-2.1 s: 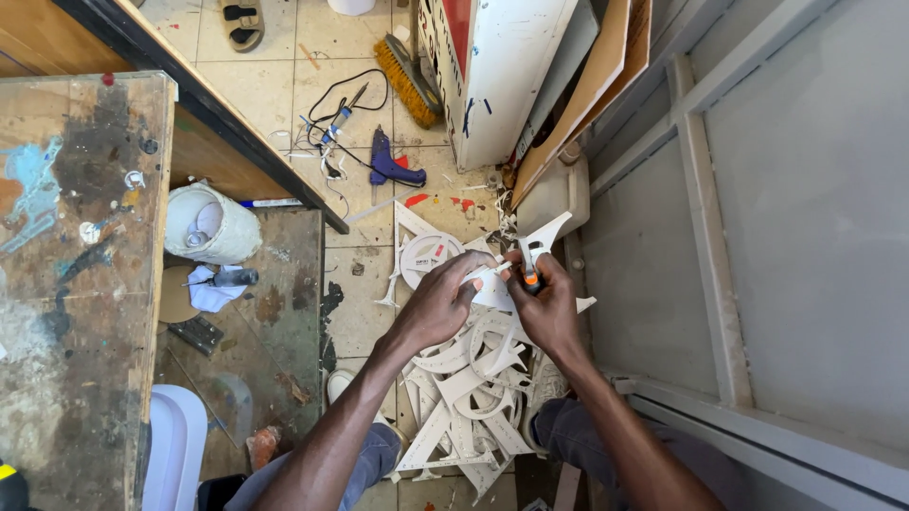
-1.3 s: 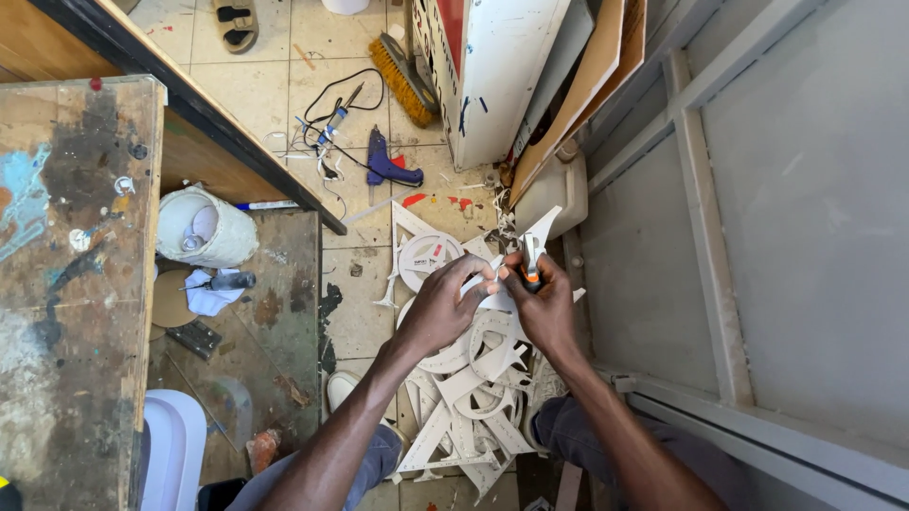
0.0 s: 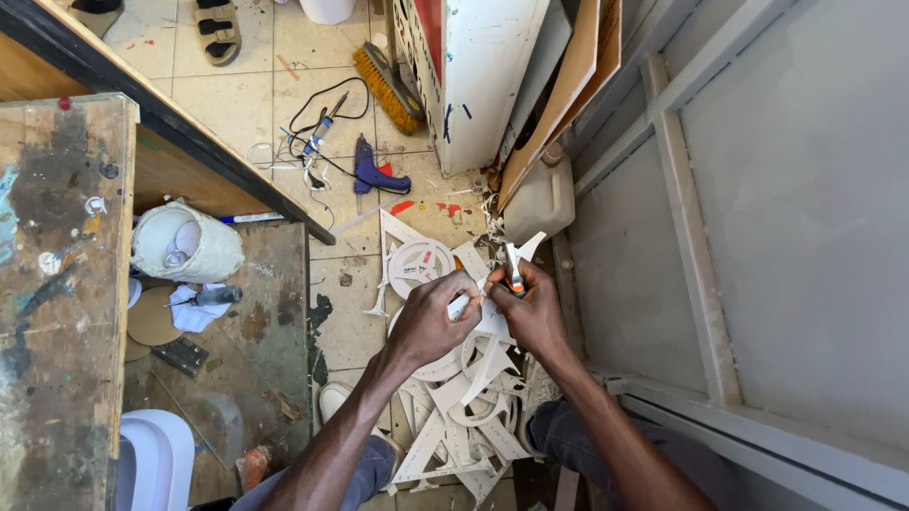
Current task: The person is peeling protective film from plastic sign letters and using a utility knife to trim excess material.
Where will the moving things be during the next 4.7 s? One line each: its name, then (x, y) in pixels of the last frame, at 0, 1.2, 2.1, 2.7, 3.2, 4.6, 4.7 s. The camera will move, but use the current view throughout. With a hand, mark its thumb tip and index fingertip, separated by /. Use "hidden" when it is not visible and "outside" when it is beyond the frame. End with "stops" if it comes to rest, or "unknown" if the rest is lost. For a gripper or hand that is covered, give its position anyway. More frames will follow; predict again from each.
white plastic letter X: (491, 318) (485, 308) (491, 307) (431, 315) (412, 259) (451, 317) (441, 305)
orange-handled cutting pliers: (514, 280) (515, 282) (537, 269) hidden hidden hidden hidden
thin white LED strip: (511, 258) (511, 263) (526, 246) (547, 271) (563, 243) (524, 256) (524, 254)
left hand: (474, 308)/(470, 310) (464, 287)/(473, 276) (436, 277)/(450, 261) (375, 277)/(383, 293) (348, 248)/(355, 226) (444, 291)/(463, 276) (429, 284)/(450, 269)
right hand: (490, 287)/(490, 281) (491, 283)/(489, 269) (504, 273)/(508, 259) (570, 300)/(562, 269) (562, 267)/(561, 217) (522, 269)/(523, 242) (529, 270)/(531, 244)

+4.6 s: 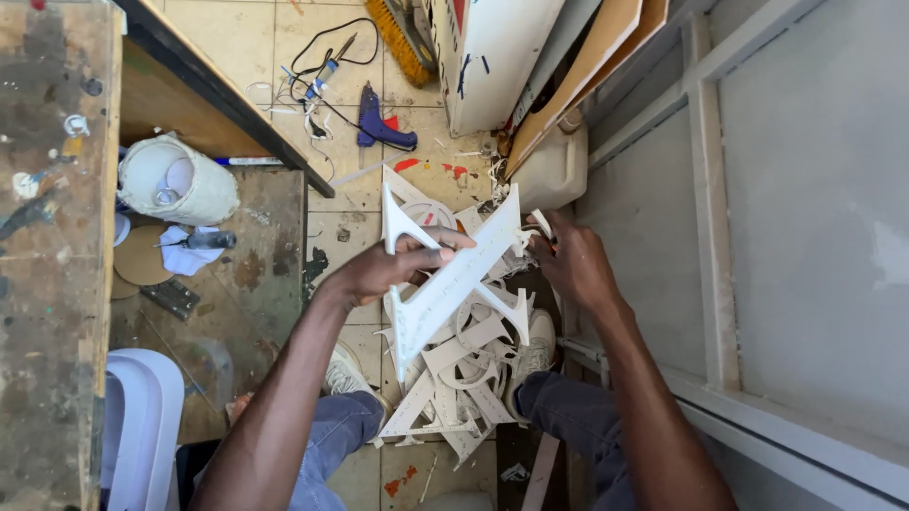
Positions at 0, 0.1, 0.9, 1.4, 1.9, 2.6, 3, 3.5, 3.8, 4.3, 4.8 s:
white plastic letter X: (454, 281) (445, 267) (382, 174) (376, 214) (405, 204) (413, 250) (411, 224) (370, 257) (384, 270) (404, 324) (424, 357)
orange-handled cutting pliers: hidden hidden hidden hidden hidden (483, 293) (418, 229) (290, 103) hidden hidden hidden
thin white LED strip: (540, 223) (540, 220) (533, 240) (534, 241) (520, 232) (520, 232) (520, 232) (520, 232) (520, 232) (520, 232) (500, 247)
left hand: (450, 253)/(470, 240) (436, 244)/(458, 231) (307, 167)/(357, 153) (340, 207)/(352, 196) (382, 199)/(386, 191) (413, 272)/(411, 260) (406, 245)/(400, 230) (377, 224)/(364, 212) (393, 237)/(381, 217) (399, 282)/(384, 263) (427, 315)/(429, 310)
right hand: (531, 238)/(534, 209) (539, 239)/(542, 212) (563, 275)/(546, 224) (527, 276)/(530, 249) (532, 293)/(529, 276) (470, 286)/(475, 273) (528, 301)/(529, 300) (419, 177)/(408, 164) (467, 250)/(460, 244) (485, 285)/(484, 281) (481, 284)/(475, 278)

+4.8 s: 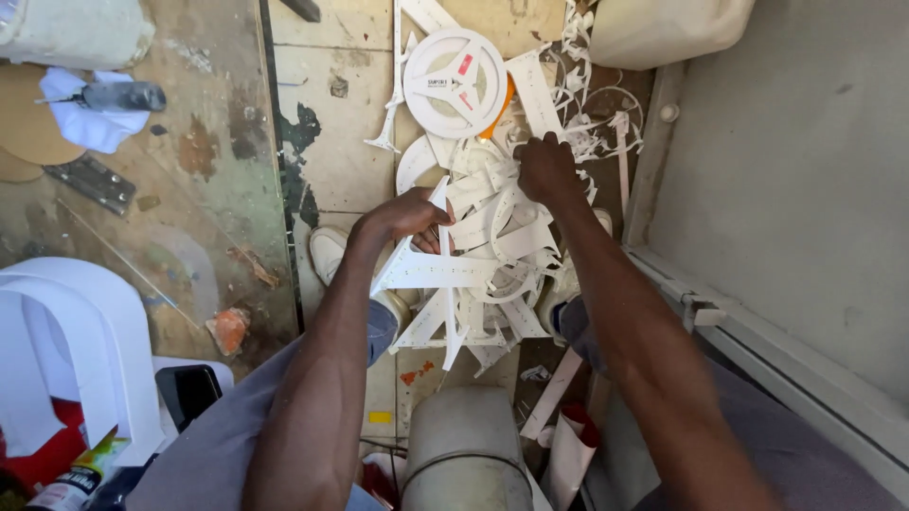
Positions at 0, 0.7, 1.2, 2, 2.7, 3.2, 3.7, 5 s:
white plastic letter X: (445, 271) (431, 261) (443, 339) (513, 388) (505, 408) (514, 404) (526, 344) (527, 397)
thin white LED strip: (575, 131) (553, 168) (607, 374) outside outside hidden hidden hidden
left hand: (452, 219)/(454, 207) (450, 205)/(441, 186) (462, 286)/(485, 220) (553, 366)/(564, 231) (535, 342)/(523, 313) (483, 300)/(511, 278) (449, 216)/(485, 205) (557, 305)/(583, 255)
right hand: (525, 171)/(516, 160) (549, 174)/(549, 176) (569, 207)/(548, 208) (654, 225)/(598, 196) outside/(879, 73) (754, 151)/(734, 133) (565, 313)/(522, 224) (714, 172)/(645, 131)

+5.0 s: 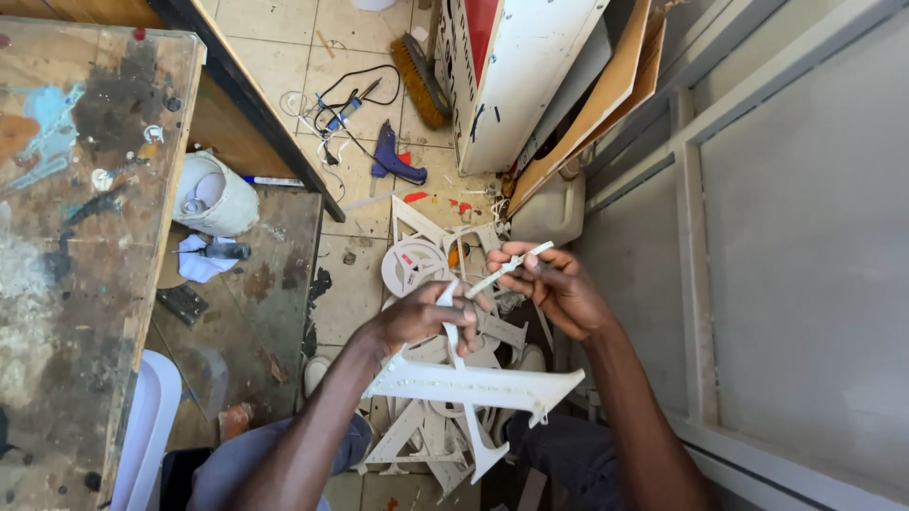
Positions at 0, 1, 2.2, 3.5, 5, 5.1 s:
white plastic letter X: (463, 385) (444, 389) (452, 395) (497, 333) (464, 343) (454, 344)
thin white LED strip: (511, 264) (461, 274) (464, 286) (568, 242) (565, 234) (552, 243)
left hand: (472, 319)/(488, 305) (437, 286)/(457, 300) (461, 297)/(490, 294) (431, 243)/(457, 261) (461, 260)/(480, 293) (494, 284)/(491, 296)
right hand: (524, 255)/(503, 246) (461, 293)/(452, 275) (469, 331)/(465, 331) (582, 227)/(575, 225) (576, 232)/(578, 231) (561, 243)/(566, 240)

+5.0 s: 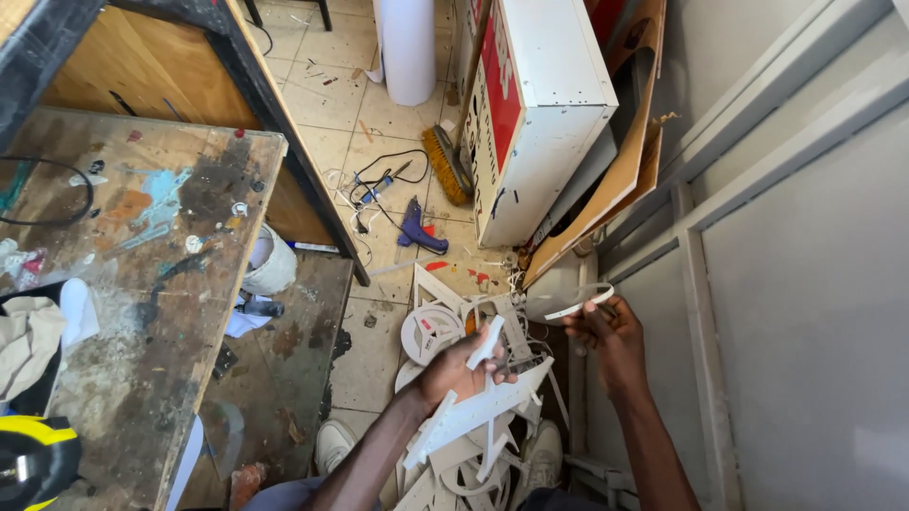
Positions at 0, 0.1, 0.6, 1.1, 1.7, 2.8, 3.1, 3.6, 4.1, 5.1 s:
white plastic letter X: (483, 406) (474, 405) (465, 391) (456, 378) (472, 345) (504, 380) (498, 387) (491, 414) (483, 425) (483, 420)
thin white LED strip: (579, 305) (567, 313) (526, 327) (509, 348) (560, 323) (629, 292) (577, 310) (508, 344) (502, 350) hidden
left hand: (483, 325)/(499, 357) (514, 349)/(510, 360) (504, 329)/(499, 331) (503, 341)/(508, 336) (412, 272)/(450, 276) (480, 326)/(501, 319) (485, 335)/(501, 325) (497, 359)/(515, 351) (505, 372)/(503, 382) (475, 376)/(504, 368)
right hand: (590, 304)/(591, 303) (575, 314)/(580, 311) (514, 333)/(523, 333) (523, 332)/(521, 312) (579, 306)/(572, 309) (631, 295)/(623, 298) (582, 326)/(578, 310) (510, 350)/(504, 353) (504, 369)/(502, 370) (496, 367)/(516, 362)

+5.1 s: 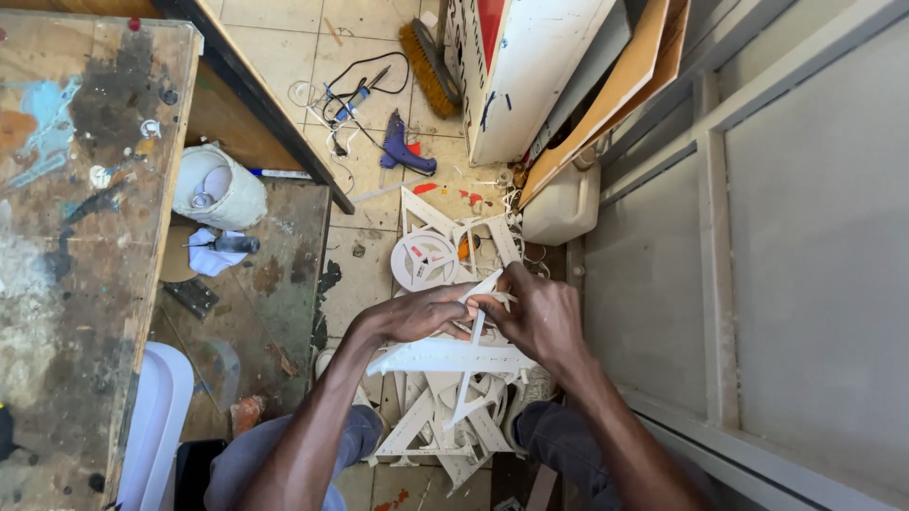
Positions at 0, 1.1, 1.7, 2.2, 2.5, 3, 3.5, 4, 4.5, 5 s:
white plastic letter X: (470, 358) (485, 354) (480, 335) (486, 343) (479, 336) (473, 287) (463, 330) (472, 322) (470, 323) (471, 315)
thin white LED strip: hidden (508, 266) (497, 275) (503, 280) (499, 273) (485, 269) (492, 273) (491, 270) (479, 269) (477, 264)
left hand: (459, 314)/(492, 302) (483, 287)/(497, 291) (473, 296)/(481, 283) (476, 308)/(491, 287) (476, 288)/(485, 283) (458, 276)/(470, 257) (473, 281)/(482, 274) (471, 270)/(479, 267) (475, 260)/(474, 247) (472, 254)/(482, 255)
right hand: (482, 302)/(505, 295) (512, 273)/(515, 273) (507, 277)/(500, 276) (510, 274)/(506, 276) (506, 279)/(494, 261) (506, 286)/(496, 279) (515, 274)/(508, 271) (504, 280)/(503, 281) (486, 279)/(478, 273) (484, 281)/(478, 260)

